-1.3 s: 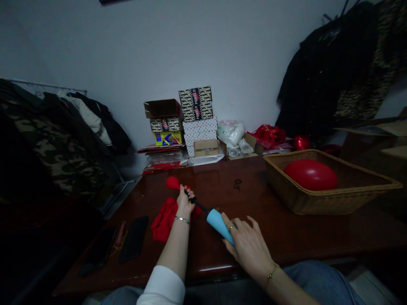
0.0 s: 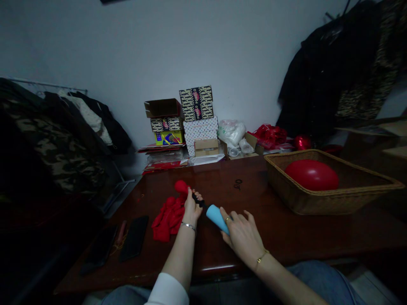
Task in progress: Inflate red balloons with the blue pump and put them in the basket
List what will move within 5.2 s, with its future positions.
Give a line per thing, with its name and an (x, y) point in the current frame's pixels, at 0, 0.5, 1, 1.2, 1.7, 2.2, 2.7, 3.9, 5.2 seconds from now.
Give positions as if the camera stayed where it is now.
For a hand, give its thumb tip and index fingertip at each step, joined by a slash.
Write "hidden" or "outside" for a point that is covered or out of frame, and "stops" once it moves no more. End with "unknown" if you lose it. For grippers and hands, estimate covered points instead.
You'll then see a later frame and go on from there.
red balloon: (181, 186) (173, 185) (174, 186) (175, 187) (172, 185) (178, 184) (175, 185) (174, 187) (178, 184)
left hand: (190, 187)/(193, 192) (185, 188)/(187, 192) (185, 188)/(187, 192) (188, 189)/(189, 193) (183, 187)/(184, 191) (189, 187)/(190, 191) (187, 187)/(187, 192) (183, 188)/(185, 192) (189, 184)/(191, 188)
right hand: (225, 229)/(221, 208) (225, 235)/(221, 213) (229, 235)/(224, 214) (221, 228)/(217, 208) (223, 232)/(219, 211) (224, 230)/(222, 211) (219, 230)/(217, 209) (225, 236)/(222, 214) (228, 236)/(227, 214)

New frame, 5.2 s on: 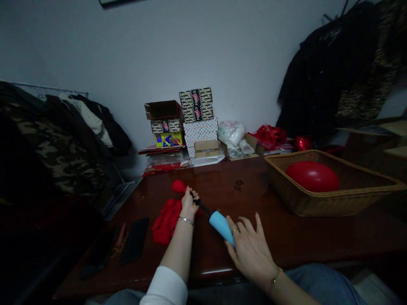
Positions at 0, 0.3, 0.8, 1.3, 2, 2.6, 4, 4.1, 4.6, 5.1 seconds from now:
blue balloon hand pump: (218, 222) (217, 219) (212, 218) (218, 221) (216, 220) (216, 214) (210, 215) (212, 216) (220, 224) (211, 214)
left hand: (189, 186)/(190, 190) (194, 189)/(195, 193) (191, 189)/(192, 194) (192, 190)/(193, 193) (188, 189)/(191, 190) (195, 189)/(198, 193) (195, 191)/(196, 195) (193, 190)/(194, 194) (186, 188)/(187, 191) (194, 190)/(196, 194)
right hand: (228, 239)/(228, 217) (226, 234)/(226, 214) (221, 234)/(222, 214) (230, 239)/(228, 218) (227, 237)/(226, 217) (225, 228)/(225, 211) (218, 228)/(219, 210) (219, 230)/(220, 211) (233, 241)/(231, 220) (218, 226)/(219, 209)

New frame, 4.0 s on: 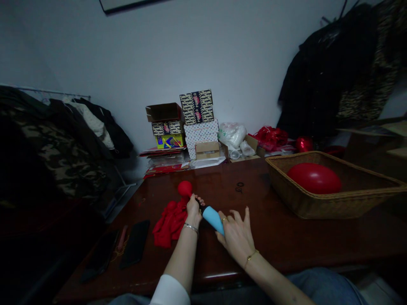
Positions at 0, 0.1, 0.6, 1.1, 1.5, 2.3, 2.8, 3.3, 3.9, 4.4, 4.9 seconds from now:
blue balloon hand pump: (212, 217) (213, 218) (222, 226) (213, 216) (216, 221) (214, 214) (217, 221) (214, 214) (221, 224) (218, 224) (210, 219)
left hand: (196, 193)/(197, 197) (195, 192)/(195, 196) (188, 190)/(188, 193) (196, 192)/(197, 196) (195, 192)/(196, 195) (198, 191)/(199, 195) (194, 191)/(195, 194) (197, 191)/(198, 194) (190, 190)/(190, 193) (190, 193)/(190, 196) (194, 195)/(194, 197)
right hand: (219, 230)/(220, 212) (221, 232)/(222, 213) (235, 243)/(233, 222) (220, 228)/(221, 211) (225, 236)/(226, 216) (221, 227)/(223, 210) (227, 236)/(227, 217) (221, 228)/(222, 211) (235, 243)/(232, 221) (229, 238)/(227, 219) (216, 232)/(218, 212)

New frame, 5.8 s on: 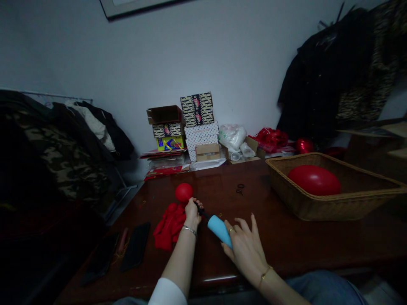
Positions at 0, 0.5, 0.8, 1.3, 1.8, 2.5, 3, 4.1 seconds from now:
blue balloon hand pump: (216, 226) (211, 222) (218, 229) (220, 229) (211, 223) (222, 234) (211, 224) (211, 224)
right hand: (225, 242)/(225, 222) (218, 238)/(219, 216) (229, 247)/(227, 223) (231, 245)/(229, 226) (219, 236)/(219, 218) (234, 251)/(231, 231) (218, 238)/(219, 219) (218, 237)/(219, 218)

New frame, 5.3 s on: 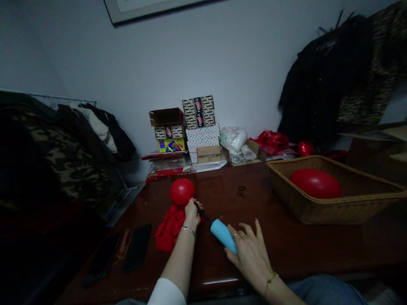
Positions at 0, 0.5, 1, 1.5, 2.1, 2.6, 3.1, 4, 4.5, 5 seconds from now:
blue balloon hand pump: (219, 230) (212, 225) (224, 237) (215, 224) (220, 232) (225, 235) (212, 223) (222, 230) (209, 220) (223, 231)
right hand: (229, 246)/(228, 227) (219, 240)/(221, 221) (239, 257)/(235, 235) (222, 238)/(223, 218) (232, 249)/(230, 229) (238, 253)/(235, 233) (218, 235)/(220, 217) (234, 246)/(231, 226) (213, 233)/(218, 213) (234, 247)/(232, 227)

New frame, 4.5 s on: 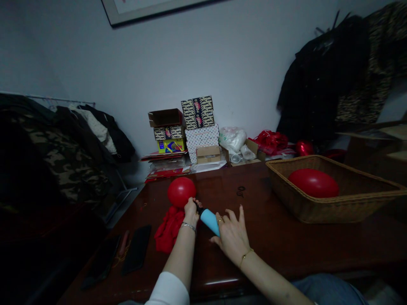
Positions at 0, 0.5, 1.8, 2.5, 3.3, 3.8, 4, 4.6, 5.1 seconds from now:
blue balloon hand pump: (209, 220) (222, 231) (220, 230) (215, 224) (225, 234) (216, 225) (211, 219) (221, 230) (220, 226)
right hand: (213, 233)/(217, 214) (234, 247)/(232, 227) (229, 244)/(229, 226) (221, 235)/(224, 219) (237, 251)/(236, 231) (223, 238)/(225, 222) (216, 231)/(220, 216) (231, 245)/(231, 227) (228, 239)/(229, 223)

